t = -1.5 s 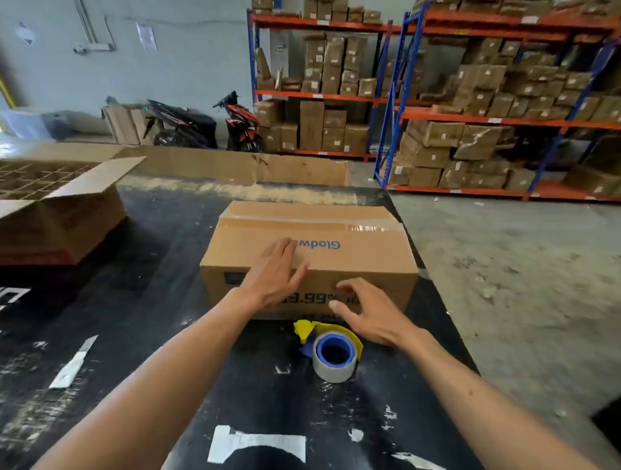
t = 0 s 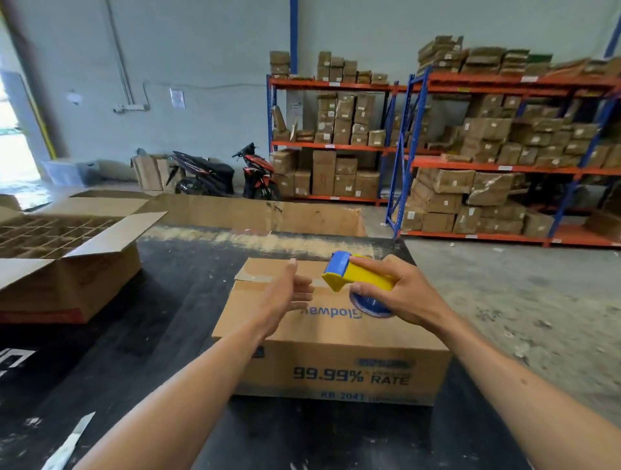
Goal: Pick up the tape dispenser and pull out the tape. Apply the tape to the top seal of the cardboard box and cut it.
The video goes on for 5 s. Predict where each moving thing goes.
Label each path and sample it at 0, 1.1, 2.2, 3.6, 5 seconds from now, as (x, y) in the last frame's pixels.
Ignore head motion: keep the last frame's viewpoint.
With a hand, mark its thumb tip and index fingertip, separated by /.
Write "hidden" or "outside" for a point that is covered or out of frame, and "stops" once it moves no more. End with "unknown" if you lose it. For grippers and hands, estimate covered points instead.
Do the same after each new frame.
yellow and blue tape dispenser: (360, 282) (329, 242) (308, 250) (298, 268) (363, 274)
left hand: (296, 261)/(314, 287) (296, 240)/(304, 238) (230, 254)/(232, 248) (259, 274)/(248, 262) (318, 284)/(310, 269)
right hand: (356, 283)/(354, 253) (327, 258)/(323, 225) (315, 260)/(305, 238) (298, 270)/(286, 258) (354, 280)/(344, 265)

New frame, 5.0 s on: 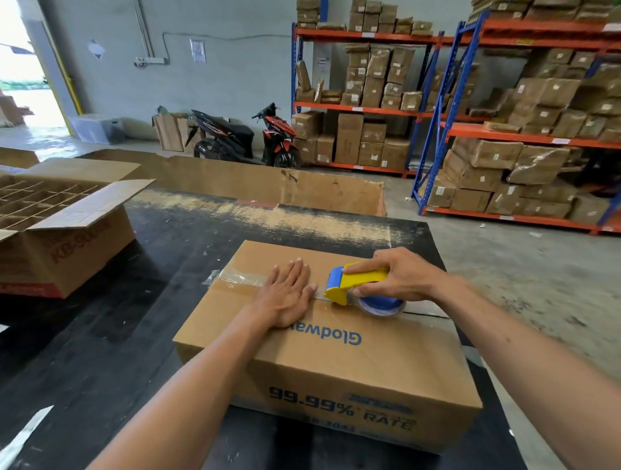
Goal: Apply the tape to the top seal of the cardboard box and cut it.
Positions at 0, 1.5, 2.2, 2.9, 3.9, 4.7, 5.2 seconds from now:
yellow and blue tape dispenser: (365, 287) (398, 298) (402, 298) (446, 302) (492, 321) (500, 335) (511, 337)
closed Glodway cardboard box: (330, 341) (330, 341) (330, 341) (330, 341) (330, 341) (330, 341) (317, 336)
left hand: (312, 284)/(306, 263) (244, 276)/(216, 273) (339, 280)/(322, 255) (354, 291)/(344, 270) (408, 300)/(399, 279) (459, 311)/(423, 283) (463, 322)/(423, 288)
right hand: (354, 289)/(344, 266) (385, 300)/(371, 282) (387, 299)/(373, 279) (430, 297)/(415, 279) (496, 329)/(474, 295) (505, 350)/(482, 318) (505, 357)/(486, 323)

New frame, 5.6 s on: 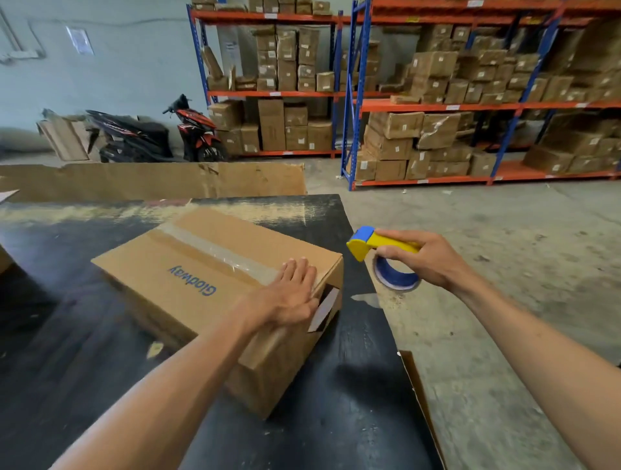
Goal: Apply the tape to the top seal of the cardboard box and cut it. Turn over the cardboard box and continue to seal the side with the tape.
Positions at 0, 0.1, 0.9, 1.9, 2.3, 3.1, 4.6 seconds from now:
yellow and blue tape dispenser: (386, 255) (376, 248) (288, 292) (193, 333) (210, 310) (200, 324) (244, 313)
closed Glodway cardboard box: (225, 296) (237, 292) (213, 299) (204, 296) stops
left hand: (317, 294)/(311, 261) (303, 299)/(302, 263) (260, 311)/(260, 277) (159, 320)/(177, 306) (141, 316)/(151, 298) (135, 343)/(123, 312) (173, 335)/(165, 313)
right hand: (380, 249)/(376, 232) (377, 238)/(371, 223) (279, 285)/(277, 257) (196, 356)/(182, 309) (211, 331)/(193, 292) (192, 346)/(176, 314) (239, 335)/(221, 305)

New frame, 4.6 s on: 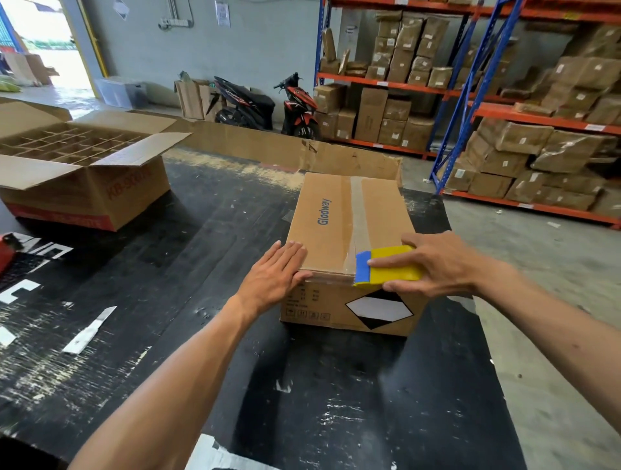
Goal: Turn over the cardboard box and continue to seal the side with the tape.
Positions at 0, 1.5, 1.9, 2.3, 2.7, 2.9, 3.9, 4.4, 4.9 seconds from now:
yellow and blue tape dispenser: (388, 267) (453, 275) (447, 273) (456, 285) (446, 284) (444, 286) (455, 264) (413, 226) (414, 233)
left hand: (308, 271)/(298, 253) (357, 280)/(348, 252) (396, 278)/(393, 248) (371, 277)/(374, 245) (396, 279)/(374, 253) (404, 282)/(398, 246) (417, 278)/(405, 256) (289, 244)/(254, 241) (288, 242)/(249, 234)
right hand: (386, 283)/(364, 257) (457, 292)/(429, 262) (458, 291)/(430, 261) (461, 305)/(442, 275) (449, 304)/(433, 275) (446, 309)/(431, 280) (454, 290)/(447, 269) (411, 254)/(404, 227) (410, 260)/(404, 234)

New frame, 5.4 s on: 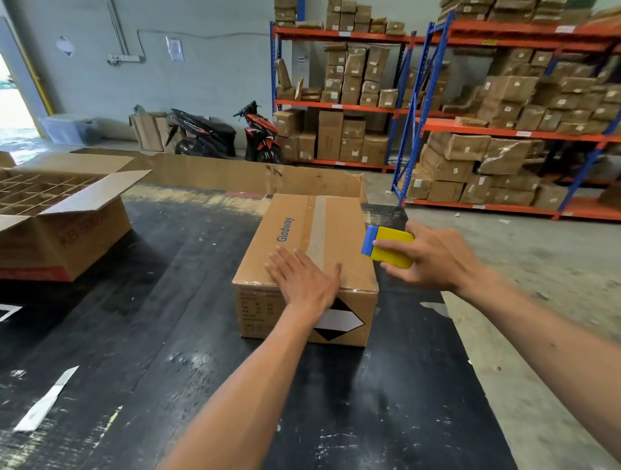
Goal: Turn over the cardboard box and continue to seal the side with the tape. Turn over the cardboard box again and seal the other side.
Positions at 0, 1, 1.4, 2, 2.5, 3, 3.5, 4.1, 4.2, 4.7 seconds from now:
yellow and blue tape dispenser: (389, 246) (393, 239) (389, 234) (392, 247) (403, 245) (398, 260) (382, 268) (382, 276) (378, 275) (366, 268)
closed Glodway cardboard box: (309, 266) (298, 272) (294, 270) (272, 273) (275, 271) (296, 275) (316, 268) stops
left hand: (337, 260)/(292, 248) (323, 292)/(314, 259) (321, 285)/(310, 239) (304, 284)/(305, 259) (357, 312)/(358, 270) (358, 312)/(347, 269) (353, 305)/(342, 261) (337, 306)/(338, 268) (336, 308)/(340, 268) (312, 245)/(326, 266)
right hand: (384, 269)/(379, 253) (384, 255)/(380, 230) (381, 248)/(377, 223) (385, 250)/(383, 226) (395, 245)/(395, 223) (390, 260)/(387, 238) (375, 270)/(372, 248) (374, 277)/(372, 253) (372, 278)/(369, 250) (372, 281)/(357, 251)

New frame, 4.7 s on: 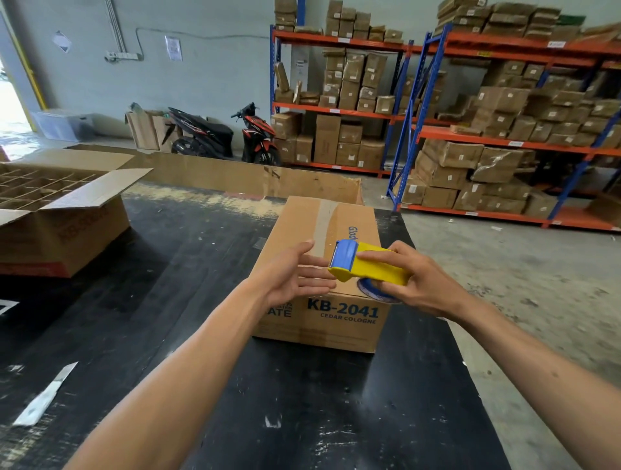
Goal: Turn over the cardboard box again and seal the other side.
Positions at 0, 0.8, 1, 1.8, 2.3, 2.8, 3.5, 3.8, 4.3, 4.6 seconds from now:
yellow and blue tape dispenser: (369, 268) (343, 281) (345, 276) (310, 282) (308, 281) (308, 279) (342, 284) (344, 279) (350, 284) (401, 292)
left hand: (316, 246)/(329, 266) (303, 275)/(305, 266) (283, 271)/(280, 262) (251, 273)/(241, 264) (267, 273)/(267, 256) (275, 286)/(278, 257) (278, 288)/(281, 266) (296, 293)/(293, 268) (314, 295)/(325, 266) (316, 299)/(326, 265)
right hand: (374, 281)/(360, 252) (344, 301)/(331, 267) (345, 297)/(332, 265) (308, 300)/(294, 275) (306, 297)/(294, 274) (306, 295)/(293, 273) (342, 303)/(329, 281) (347, 294)/(326, 273) (356, 300)/(333, 281) (414, 314)/(388, 296)

